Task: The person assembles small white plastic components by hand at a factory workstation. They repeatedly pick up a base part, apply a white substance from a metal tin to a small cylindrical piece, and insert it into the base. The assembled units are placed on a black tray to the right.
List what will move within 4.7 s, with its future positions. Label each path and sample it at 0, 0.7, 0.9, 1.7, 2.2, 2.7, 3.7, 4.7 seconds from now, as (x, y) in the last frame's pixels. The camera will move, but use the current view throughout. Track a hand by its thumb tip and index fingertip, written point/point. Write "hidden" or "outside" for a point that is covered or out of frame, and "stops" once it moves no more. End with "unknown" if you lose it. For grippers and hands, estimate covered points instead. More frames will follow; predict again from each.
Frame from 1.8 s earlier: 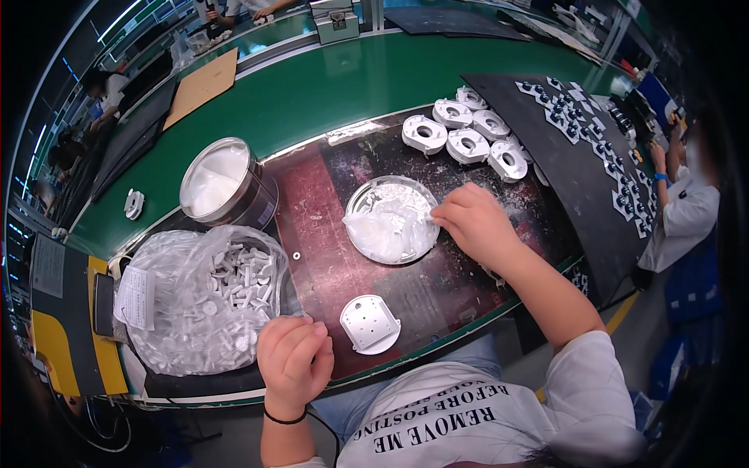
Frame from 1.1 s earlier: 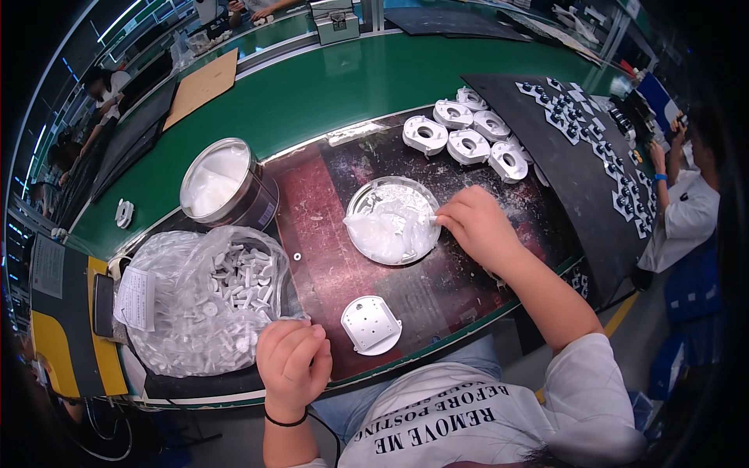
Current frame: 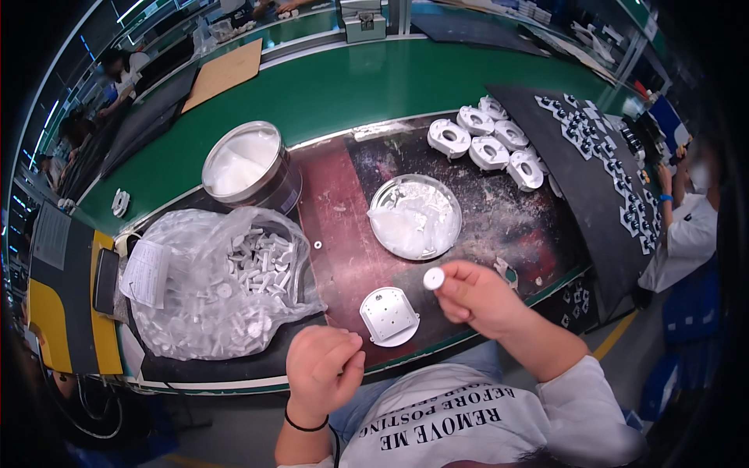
white plastic base with square plate: (390, 316) (390, 316) (390, 316) (390, 319) (390, 320) (390, 317) (306, 115) (306, 115)
white pin with round head: (434, 278) (426, 269) (406, 266) (392, 286) (392, 288) (381, 295) (296, 102) (296, 102)
white plastic base with center hole: (448, 137) (448, 137) (448, 137) (448, 137) (448, 137) (448, 137) (448, 137) (379, 323)
left hand: (357, 351)/(356, 340) (365, 353)/(349, 328) (395, 354)/(349, 301) (405, 341)/(362, 288) (404, 340)/(363, 288) (401, 341)/(355, 286) (447, 141)/(422, 96) (391, 349)/(366, 334)
right hand: (445, 277)/(431, 281) (433, 280)/(412, 275) (405, 286)/(394, 272) (393, 296)/(384, 282) (396, 297)/(384, 286) (470, 297)/(458, 283) (489, 303)/(485, 295) (480, 307)/(475, 302)

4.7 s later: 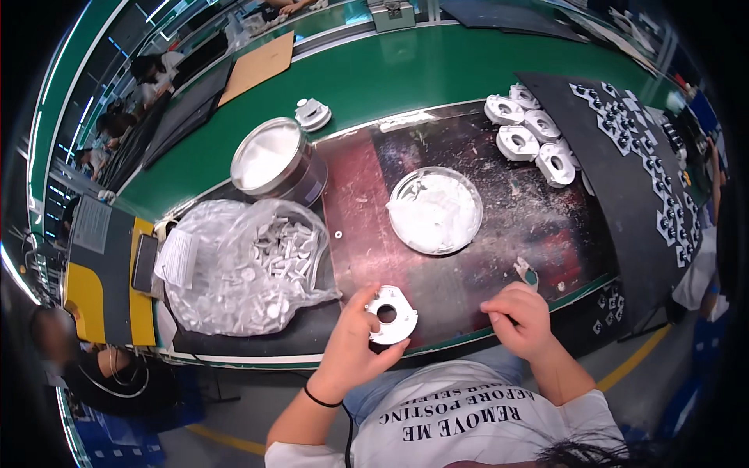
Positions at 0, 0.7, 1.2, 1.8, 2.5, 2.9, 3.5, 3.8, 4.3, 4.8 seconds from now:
square white plate with black cylinder: hidden hidden hidden (667, 261) (458, 331) (427, 354) (434, 359) (432, 364) (389, 312) (383, 311)
left hand: (403, 341)/(378, 324) (298, 265)/(296, 246) (285, 263)/(283, 246) (285, 264)/(284, 250) (434, 347)/(437, 327) (410, 352)/(407, 360) (400, 365)/(407, 370) (387, 357)/(386, 350) (407, 338)/(363, 279) (407, 341)/(363, 280)
right hand: (496, 309)/(490, 303) (566, 325)/(563, 318) (669, 238)/(673, 237) (660, 272)/(678, 257) (487, 336)/(448, 292) (450, 390)/(403, 300) (463, 335)/(401, 349) (448, 374)/(406, 329) (408, 332)/(386, 300) (408, 331)/(390, 299)

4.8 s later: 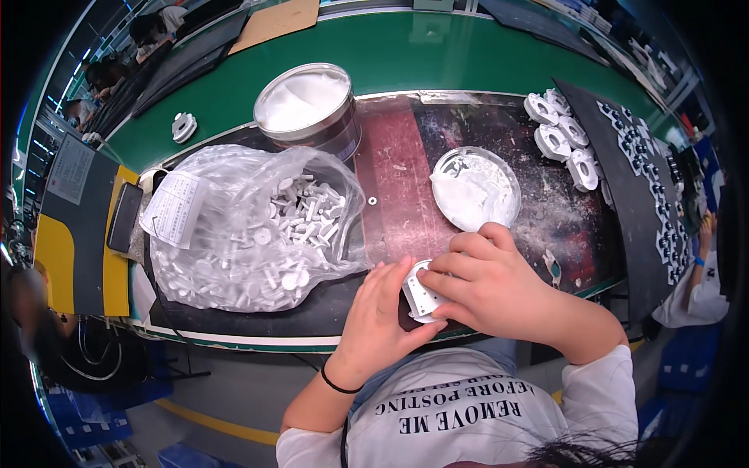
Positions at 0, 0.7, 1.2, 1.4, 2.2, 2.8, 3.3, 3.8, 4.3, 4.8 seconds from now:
white pin with round head: hidden hidden hidden (316, 192) (468, 253) (505, 209) (505, 212) (487, 252) (469, 259) (433, 261)
left hand: (432, 324)/(406, 253) (433, 325)/(405, 254) (334, 215)/(332, 206) (330, 209)/(324, 204) (427, 267)/(428, 243) (351, 285)/(351, 274) (351, 286)/(351, 275) (388, 313)/(386, 298) (392, 318)/(387, 296) (436, 326)/(390, 252)
right hand: (445, 314)/(432, 277) (448, 315)/(435, 278) (498, 322)/(501, 287) (512, 313)/(516, 284) (496, 252)/(498, 240) (521, 215)/(521, 207) (521, 218)/(521, 211) (511, 255)/(487, 249) (476, 273)/(457, 263) (433, 273)/(429, 256)

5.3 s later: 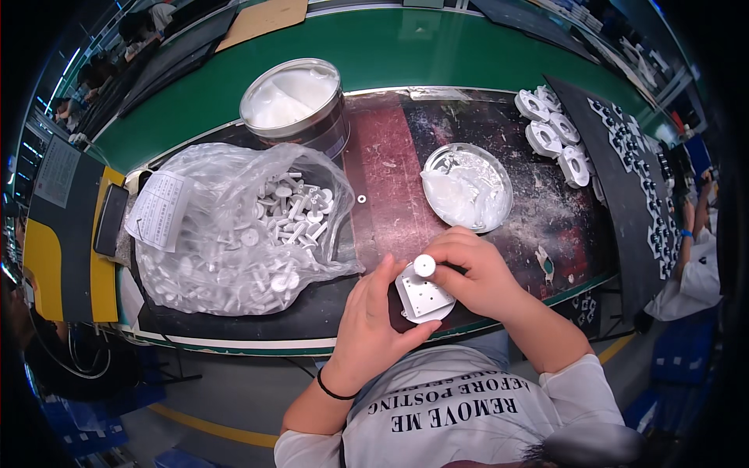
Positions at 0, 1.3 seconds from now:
white plastic base with center hole: (426, 295) (394, 57)
square white plate with black cylinder: (425, 291) (392, 51)
white pin with round head: (425, 266) (384, 42)
left hand: (429, 324)/(384, 249) (420, 137)/(411, 122)
right hand: (426, 279)/(419, 258) (530, 309)/(527, 302)

